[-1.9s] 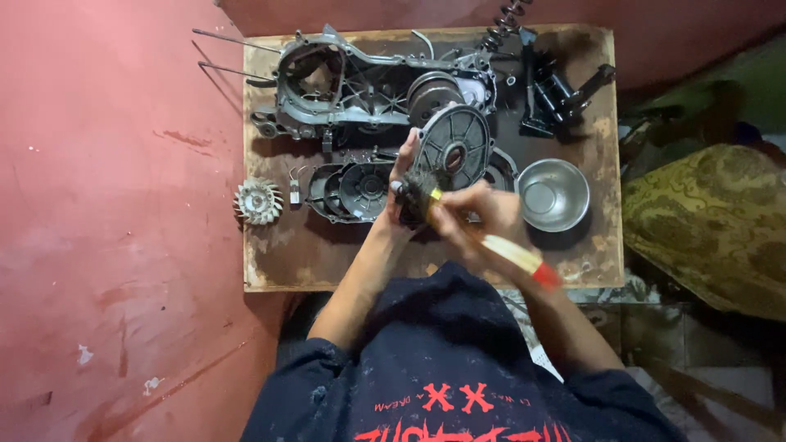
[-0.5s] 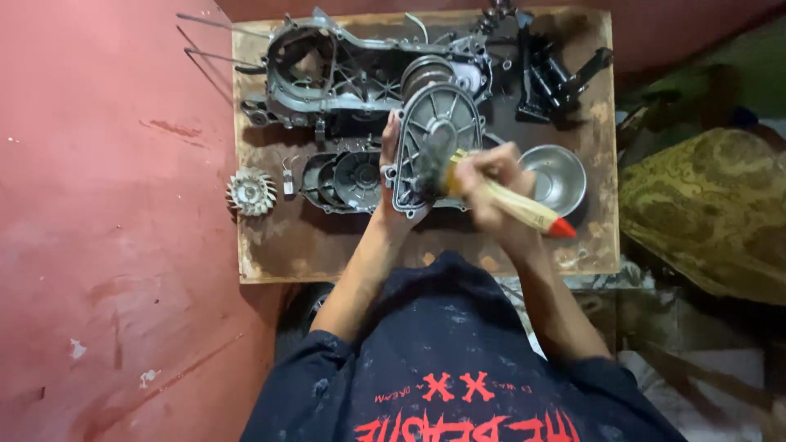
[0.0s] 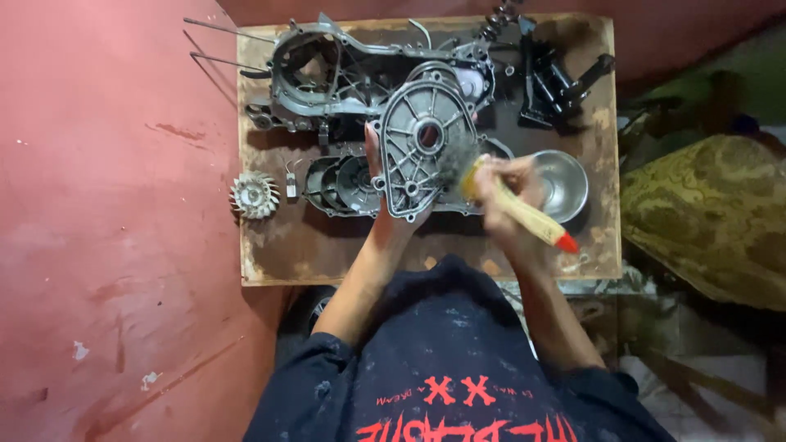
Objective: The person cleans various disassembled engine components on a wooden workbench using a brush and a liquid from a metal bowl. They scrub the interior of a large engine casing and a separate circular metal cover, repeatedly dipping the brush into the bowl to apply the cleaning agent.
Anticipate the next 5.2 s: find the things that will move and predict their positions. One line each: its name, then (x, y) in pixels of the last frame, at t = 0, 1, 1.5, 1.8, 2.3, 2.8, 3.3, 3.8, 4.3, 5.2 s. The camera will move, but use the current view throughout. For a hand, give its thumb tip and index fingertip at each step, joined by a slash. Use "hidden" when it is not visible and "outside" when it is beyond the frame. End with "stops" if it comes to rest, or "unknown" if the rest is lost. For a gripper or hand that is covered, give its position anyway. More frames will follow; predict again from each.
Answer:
wooden paintbrush with red tip: (504, 199) (496, 235) (480, 234) (496, 191) (495, 209) (484, 226) (489, 225) (503, 206) (553, 208) (502, 189)
small round ribbed metal cover: (422, 144) (435, 148) (443, 160) (445, 154) (450, 157) (446, 156) (454, 154) (454, 153) (472, 176) (447, 179)
left hand: (362, 129)/(433, 96) (368, 127)/(451, 92) (393, 135)/(435, 118) (397, 132)/(444, 117) (402, 132)/(445, 115) (401, 136)/(447, 121) (420, 142)/(433, 114) (418, 118)/(459, 108) (449, 139)/(492, 145) (413, 154)/(449, 139)
right hand: (471, 194)/(487, 196) (451, 225)/(462, 212) (433, 231)/(440, 215) (448, 192)/(460, 181) (446, 196)/(455, 182) (445, 206)/(455, 190) (469, 189)/(481, 175) (492, 159)/(502, 151) (546, 183)/(549, 184) (491, 160)/(497, 155)

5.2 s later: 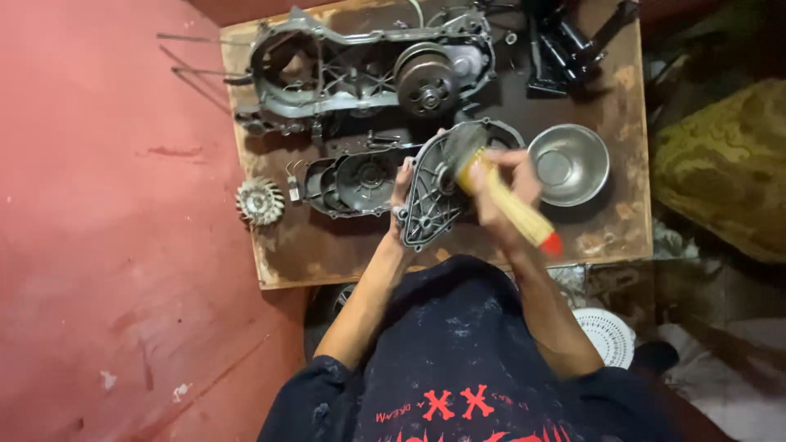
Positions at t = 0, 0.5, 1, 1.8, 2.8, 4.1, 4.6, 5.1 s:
wooden paintbrush with red tip: (501, 193) (509, 185) (496, 225) (487, 209) (451, 243) (453, 272) (448, 278) (470, 253)
small round ribbed metal cover: (442, 183) (427, 192) (411, 187) (404, 192) (397, 190) (406, 191) (430, 187) (432, 194)
left hand: (402, 161)/(443, 137) (393, 161)/(441, 141) (384, 149)/(445, 139) (383, 154)/(441, 135) (364, 165)/(408, 138) (369, 168)/(417, 136) (395, 160)/(428, 147) (403, 155)/(445, 145)
right hand: (487, 163)/(494, 154) (467, 186)/(476, 179) (441, 221)/(446, 206) (439, 206)/(448, 199) (416, 232)/(412, 214) (420, 244)/(407, 232) (423, 231)/(438, 212) (430, 246)/(447, 232)

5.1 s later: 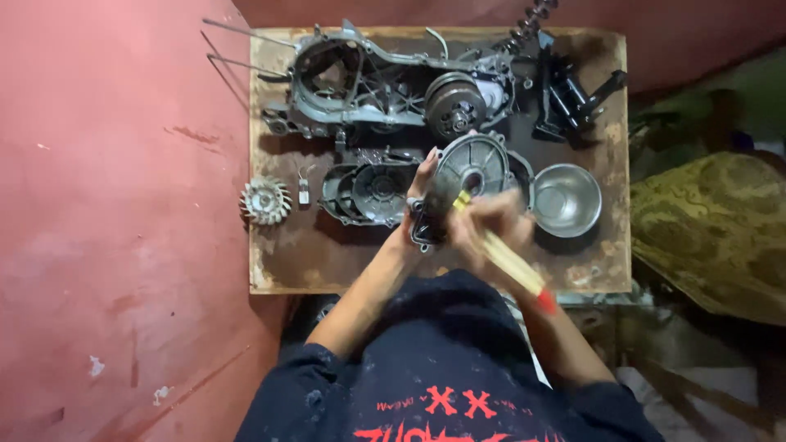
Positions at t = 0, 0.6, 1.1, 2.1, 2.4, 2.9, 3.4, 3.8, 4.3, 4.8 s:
wooden paintbrush with red tip: (491, 246) (493, 247) (488, 251) (497, 219) (461, 202) (348, 220) (343, 231) (446, 228) (550, 185) (563, 185)
small round ribbed metal cover: (462, 187) (456, 188) (458, 183) (432, 184) (359, 217) (290, 240) (300, 237) (296, 241) stops
left hand: (428, 154)/(466, 150) (418, 150)/(460, 142) (416, 147)/(459, 138) (403, 147)/(452, 135) (361, 203)/(361, 172) (325, 232)/(295, 217) (319, 243)/(316, 217) (342, 225)/(326, 211) (418, 219)/(416, 196) (433, 214)/(434, 191)
right hand: (452, 237)/(470, 224) (441, 237)/(450, 224) (454, 216)/(467, 204) (475, 176)/(485, 164) (428, 190)/(430, 182) (327, 230)/(329, 223) (322, 232)/(327, 224) (425, 212)/(434, 202) (542, 176)/(553, 172) (549, 169)/(555, 165)

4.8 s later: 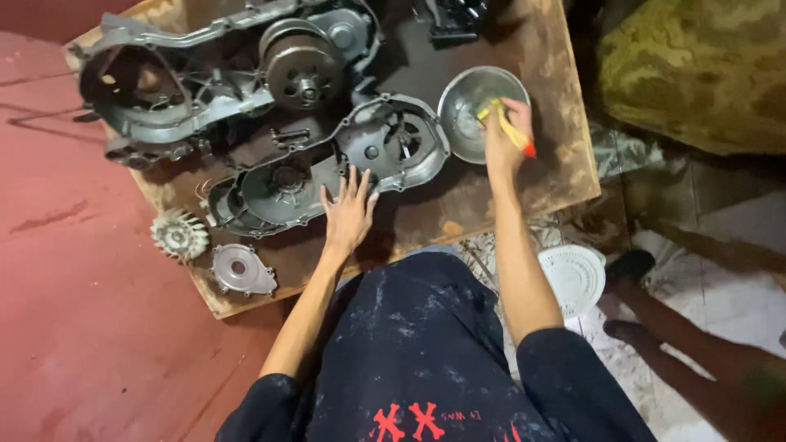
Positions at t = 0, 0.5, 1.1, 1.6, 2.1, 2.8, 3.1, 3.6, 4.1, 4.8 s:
wooden paintbrush with red tip: (505, 125) (404, 177) (411, 160) (413, 168) (419, 164) (379, 177) (388, 160) (388, 186) (386, 189) (415, 185)
left hand: (373, 198)/(366, 171) (367, 201)/(322, 141) (365, 205)/(338, 140) (372, 208)/(339, 140) (364, 203)/(335, 140) (364, 206)/(329, 138) (364, 207)/(331, 138) stops
right hand: (483, 110)/(491, 101) (378, 175)/(378, 167) (391, 158)/(390, 151) (391, 181)/(387, 170) (398, 181)/(393, 173) (366, 171)/(363, 158) (369, 164)/(368, 151) (370, 183)/(371, 170) (374, 179)/(377, 174) (408, 163)/(407, 158)

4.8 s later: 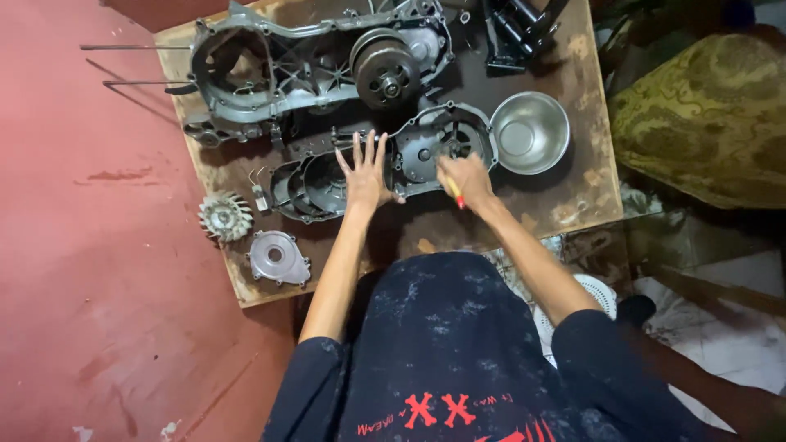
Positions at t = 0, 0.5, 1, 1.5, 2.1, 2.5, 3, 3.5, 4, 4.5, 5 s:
wooden paintbrush with red tip: (451, 183) (446, 184) (451, 172) (454, 165) (478, 152) (438, 168) (429, 169) (436, 177) (421, 180) (355, 177) (364, 173)
left hand: (401, 206)/(381, 134) (401, 206)/(381, 134) (403, 205)/(381, 134) (406, 203)/(382, 135) (405, 204)/(382, 134) (405, 204)/(382, 134) (404, 202)/(383, 132) (403, 201)/(384, 132) (348, 203)/(309, 148) (339, 194)/(318, 144) (353, 203)/(302, 146)
right hand: (447, 161)/(446, 158) (442, 172)/(437, 167) (450, 155)/(457, 149) (453, 155)/(455, 145) (452, 134)/(456, 125) (434, 143)/(436, 136) (420, 153)/(422, 143) (423, 166)/(423, 156) (402, 179)/(400, 167) (359, 188)/(355, 180) (363, 186)/(353, 181)

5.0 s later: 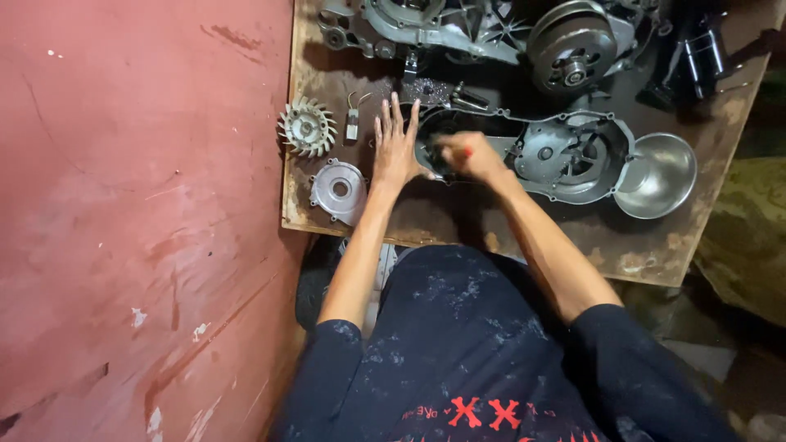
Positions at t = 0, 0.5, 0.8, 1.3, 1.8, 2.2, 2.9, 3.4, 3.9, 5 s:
wooden paintbrush with red tip: (450, 149) (441, 161) (435, 152) (450, 146) (462, 136) (452, 153) (496, 168) (497, 176) (570, 173) (556, 170)
left hand: (430, 176)/(413, 95) (426, 177)/(411, 102) (425, 176)/(411, 99) (425, 179)/(410, 100) (424, 179)/(412, 103) (426, 181)/(412, 104) (426, 179)/(411, 99) (424, 176)/(409, 96) (427, 171)/(420, 92) (454, 146)/(493, 107)
right hand: (443, 162)/(433, 151) (439, 157)/(433, 142) (438, 166)/(431, 147) (444, 161)/(431, 154) (433, 136)/(435, 137) (443, 140)/(440, 131) (481, 170)/(480, 178) (490, 178)/(486, 162) (546, 173)/(547, 163) (555, 165)/(557, 154)

